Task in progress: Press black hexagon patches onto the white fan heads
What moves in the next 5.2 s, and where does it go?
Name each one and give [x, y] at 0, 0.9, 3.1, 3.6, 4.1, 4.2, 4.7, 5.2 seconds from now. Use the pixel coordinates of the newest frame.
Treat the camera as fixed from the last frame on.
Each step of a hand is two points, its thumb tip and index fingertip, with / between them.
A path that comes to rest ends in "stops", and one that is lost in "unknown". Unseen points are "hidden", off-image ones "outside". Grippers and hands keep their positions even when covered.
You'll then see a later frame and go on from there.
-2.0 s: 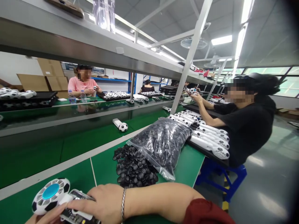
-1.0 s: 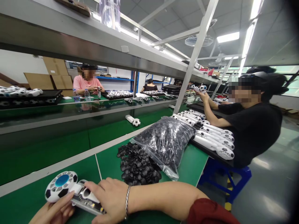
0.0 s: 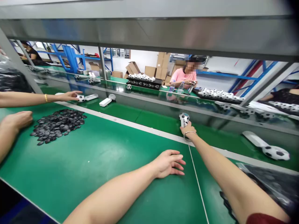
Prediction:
white soccer-pattern handheld fan: [185, 121] [252, 139] stops
white handheld fan: [108, 100] [108, 100] [146, 108] [180, 176] [194, 185] [193, 184] [192, 182] [193, 181]
black hexagon patch: hidden hidden hidden [211, 181] [201, 189] [198, 187] [196, 184] [193, 180]
left hand: [184, 155]/[180, 153] [182, 158]/[182, 154] [143, 114]/[139, 109] [166, 183]/[164, 165] [196, 192]/[189, 160] [198, 192]/[189, 161] [198, 189]/[189, 161] [198, 188]/[191, 164]
right hand: [181, 126]/[189, 122] [224, 169]/[220, 164] unknown

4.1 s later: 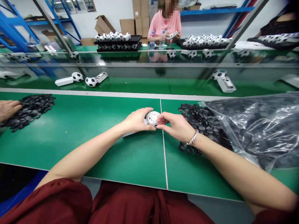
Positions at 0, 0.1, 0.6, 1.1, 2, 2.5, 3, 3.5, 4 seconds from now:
white handheld fan: [143, 123] [143, 122] [141, 119] [142, 118] [143, 111] [139, 112] stops
black hexagon patch: [156, 126] [156, 125] [154, 124] [155, 123] [148, 121] [147, 122] stops
black hexagon patch: hidden hidden hidden hidden hidden [161, 120] [157, 126] stops
left hand: [155, 129]/[154, 110] [157, 129]/[155, 111] [157, 127]/[154, 111] [157, 126]/[155, 112] [142, 119]/[156, 111] [154, 131]/[156, 111] [158, 132]/[157, 114] [157, 129]/[157, 114] [157, 129]/[157, 115]
right hand: [158, 126]/[158, 124] [157, 126]/[157, 124] [157, 124]/[157, 125] [156, 124]/[155, 113] [178, 110]/[179, 110] [162, 121]/[161, 121] [158, 126]/[160, 127] [156, 126]/[161, 126] [158, 126]/[162, 121]

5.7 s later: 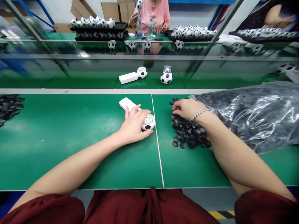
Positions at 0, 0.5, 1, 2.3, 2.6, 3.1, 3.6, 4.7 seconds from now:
white handheld fan: [138, 114] [141, 113] [143, 113] [143, 113] [143, 113] [143, 112] [145, 113] [149, 111]
black hexagon patch: [148, 127] [143, 128] [140, 127] [139, 126] [139, 126] [140, 126] [140, 126] hidden
black hexagon patch: hidden hidden hidden [149, 127] [148, 126] [149, 126] [150, 126] [143, 125]
black hexagon patch: hidden hidden hidden hidden hidden hidden [171, 104] [159, 115]
right hand: [174, 111]/[174, 112] [175, 113]/[172, 112] [173, 110]/[169, 109] [150, 126]/[152, 128] [150, 126]/[152, 127] [149, 127]/[154, 124] [171, 107]/[173, 107] [160, 115]/[159, 115]

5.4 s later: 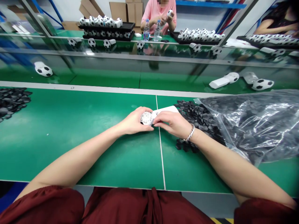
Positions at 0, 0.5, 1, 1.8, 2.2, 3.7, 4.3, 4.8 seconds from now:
white handheld fan: [157, 115] [157, 115] [158, 115] [156, 117] [156, 118] [149, 108] [147, 108] [146, 108]
left hand: [154, 130]/[152, 112] [151, 127]/[153, 113] [150, 126]/[153, 114] [148, 131]/[152, 110] [147, 133]/[151, 106] [142, 110]/[141, 104] [151, 120]/[146, 102] [151, 119]/[146, 104]
right hand: [155, 125]/[154, 126] [152, 124]/[153, 124] [150, 123]/[154, 122] [163, 120]/[164, 112] [164, 121]/[162, 111] [161, 118]/[158, 111] [154, 121]/[151, 116] [155, 122]/[149, 115]

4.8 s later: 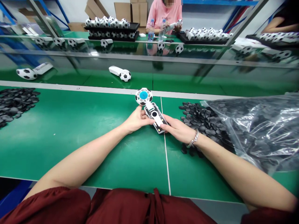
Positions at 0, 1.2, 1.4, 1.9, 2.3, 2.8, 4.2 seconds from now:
right hand: [160, 125]/[154, 117] [157, 127]/[154, 121] [157, 126]/[154, 121] [158, 127]/[154, 121] [158, 127]/[154, 121] [157, 127]/[154, 121] [153, 135]/[156, 110]

